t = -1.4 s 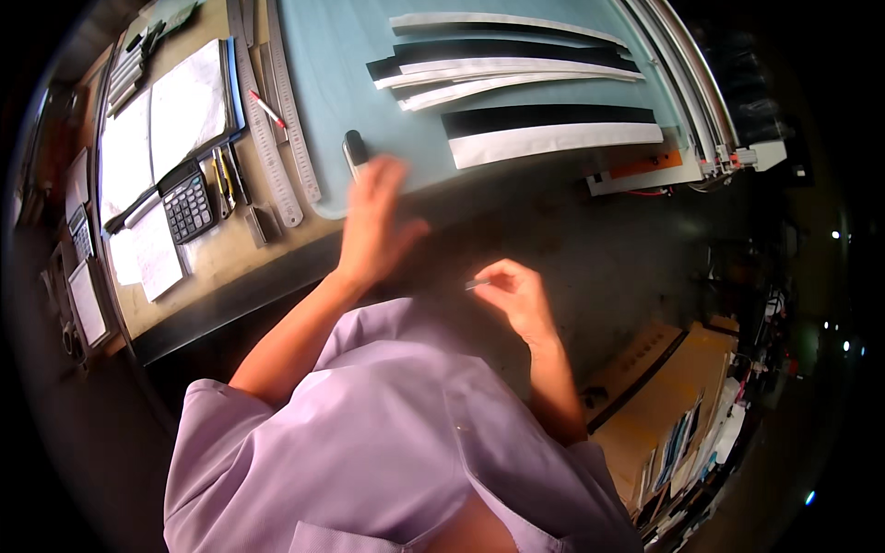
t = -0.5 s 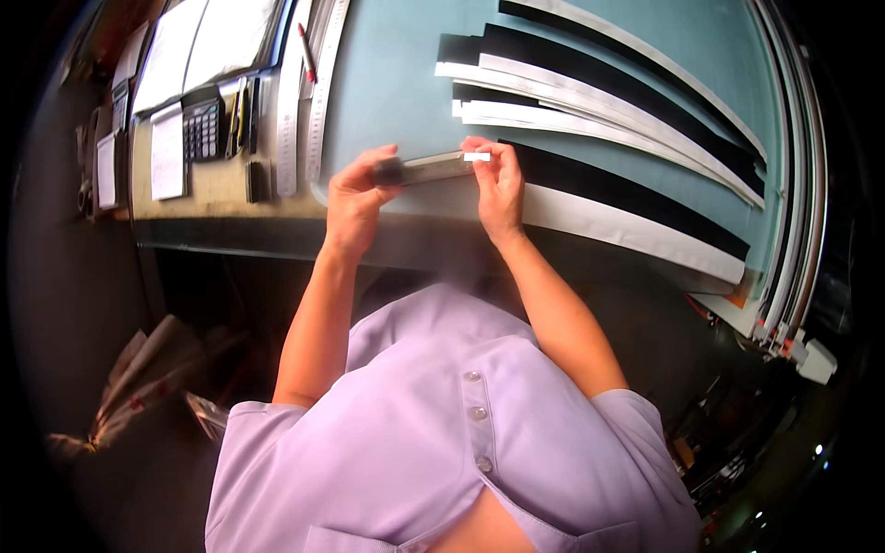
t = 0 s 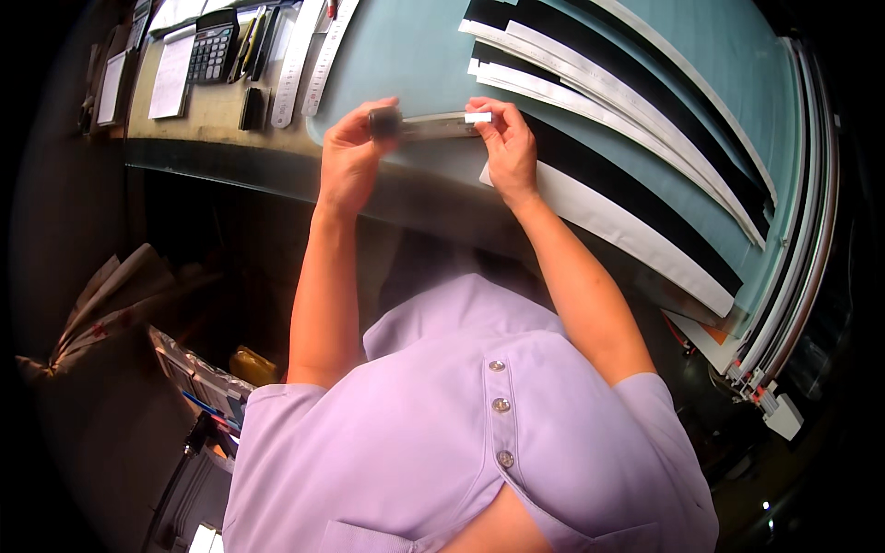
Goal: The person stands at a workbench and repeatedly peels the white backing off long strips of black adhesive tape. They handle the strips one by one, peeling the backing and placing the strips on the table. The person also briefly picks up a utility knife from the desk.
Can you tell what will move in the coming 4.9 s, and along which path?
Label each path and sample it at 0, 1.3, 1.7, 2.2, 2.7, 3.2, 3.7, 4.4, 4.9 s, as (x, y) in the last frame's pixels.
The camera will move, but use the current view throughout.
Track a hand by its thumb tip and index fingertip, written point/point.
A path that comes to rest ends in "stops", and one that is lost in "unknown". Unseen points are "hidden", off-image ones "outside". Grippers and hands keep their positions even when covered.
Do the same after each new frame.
stack of black and white strips: (629, 212) (623, 213) (608, 265) (618, 242) (635, 225) (648, 224) (645, 219) (611, 206) (614, 220)
left hand: (395, 137)/(391, 109) (436, 193)/(427, 179) (470, 251)/(465, 250) (475, 216)/(469, 163) (500, 186)/(495, 193) (527, 197)/(537, 191) (530, 188)/(530, 185) (456, 149)/(460, 170) (500, 177)/(502, 167)
right hand: (478, 122)/(476, 112) (554, 151)/(558, 137) (526, 260)/(531, 217) (678, 273)/(669, 258) (602, 243)/(617, 220) (614, 241)/(616, 238) (712, 284)/(713, 282) (672, 272)/(671, 262) (676, 243)/(681, 224)

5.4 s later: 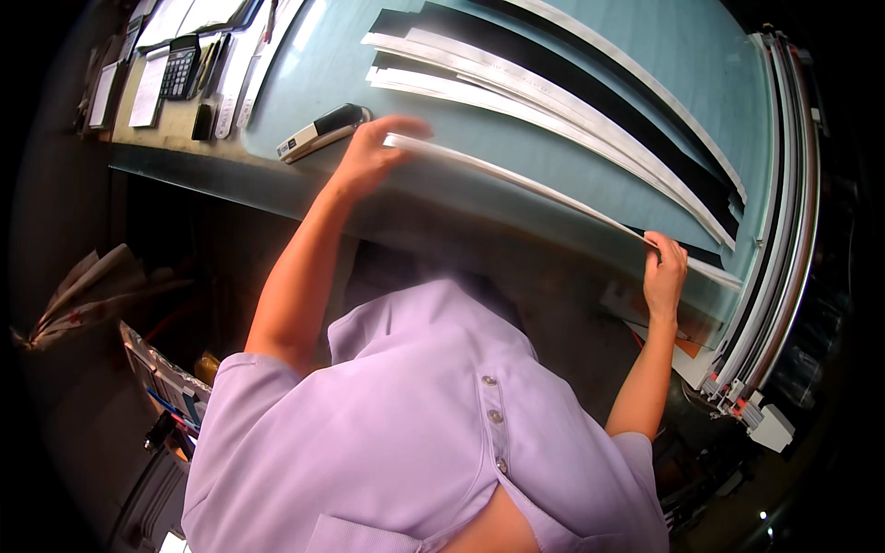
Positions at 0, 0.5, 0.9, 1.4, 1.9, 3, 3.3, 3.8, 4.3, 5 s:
stack of black and white strips: (553, 195) (560, 191) (573, 196) (565, 196) (571, 194) (551, 214) (544, 209) (534, 210) (523, 202) (557, 202)
left hand: (414, 150)/(424, 134) (436, 146)/(438, 137) (446, 151)/(450, 132) (432, 154)/(443, 148) (440, 151)/(453, 142) (415, 179)/(419, 177) (411, 178)/(419, 166) (411, 173)/(418, 169) (417, 163)/(421, 163) (433, 185)/(428, 182)
right hand: (653, 246)/(651, 236) (655, 242)/(650, 232) (646, 237)/(646, 232) (651, 237)/(648, 232) (665, 245)/(662, 231) (475, 163)/(463, 146) (480, 169)/(465, 145) (532, 169)/(531, 169) (524, 173)/(521, 163) (416, 149)/(441, 128)

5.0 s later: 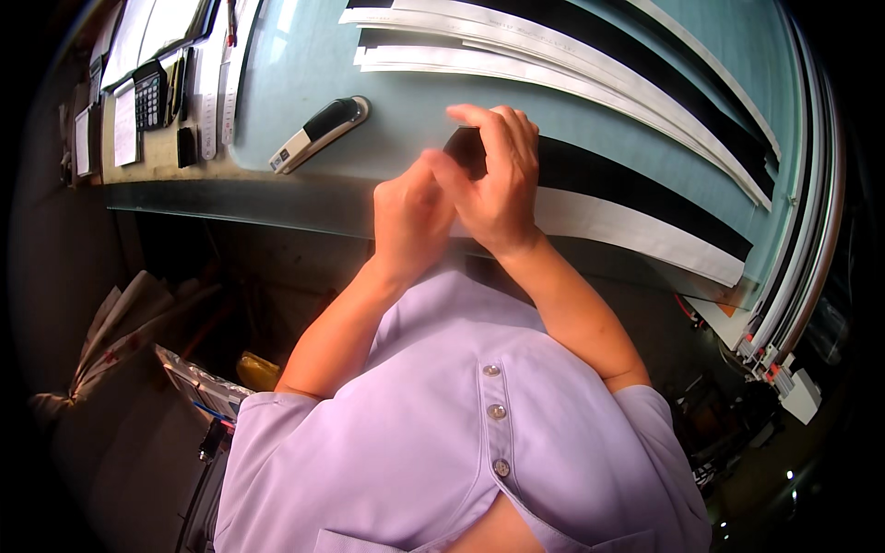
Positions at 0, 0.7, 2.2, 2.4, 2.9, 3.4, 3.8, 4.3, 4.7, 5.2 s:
stack of black and white strips: (602, 198) (597, 194) (614, 209) (620, 211) (620, 215) (612, 209) (614, 210) (608, 195) (601, 189) (602, 186)
left hand: (454, 182)/(448, 180) (461, 173)/(448, 179) (463, 180)/(454, 181) (462, 184)/(449, 189) (468, 191)/(452, 198) (473, 208)/(463, 204) (469, 207)/(461, 202) (455, 161)/(447, 152) (444, 155)/(446, 156) (441, 152)/(441, 158)
right hand: (428, 149)/(455, 119) (486, 169)/(485, 126) (498, 162)/(496, 148) (503, 161)/(507, 149) (504, 160)/(512, 141) (516, 170)/(504, 128) (518, 168)/(500, 132) (500, 139)/(496, 133) (485, 121)/(481, 114) (484, 120)/(479, 107)

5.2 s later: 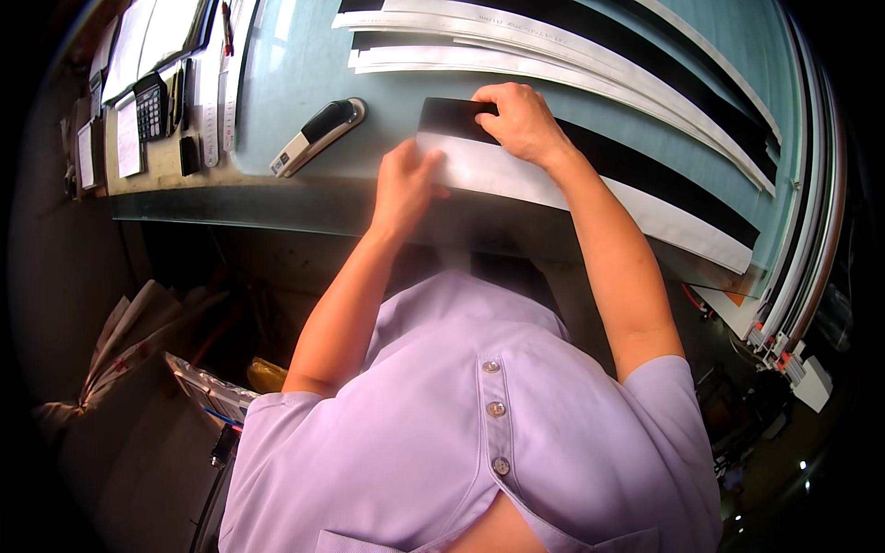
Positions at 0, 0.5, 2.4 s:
left hand: (439, 149)/(441, 156) (387, 145)/(372, 140) (328, 140)/(290, 114)
right hand: (480, 116)/(475, 103) (478, 110)/(474, 99) (474, 100)/(458, 90)

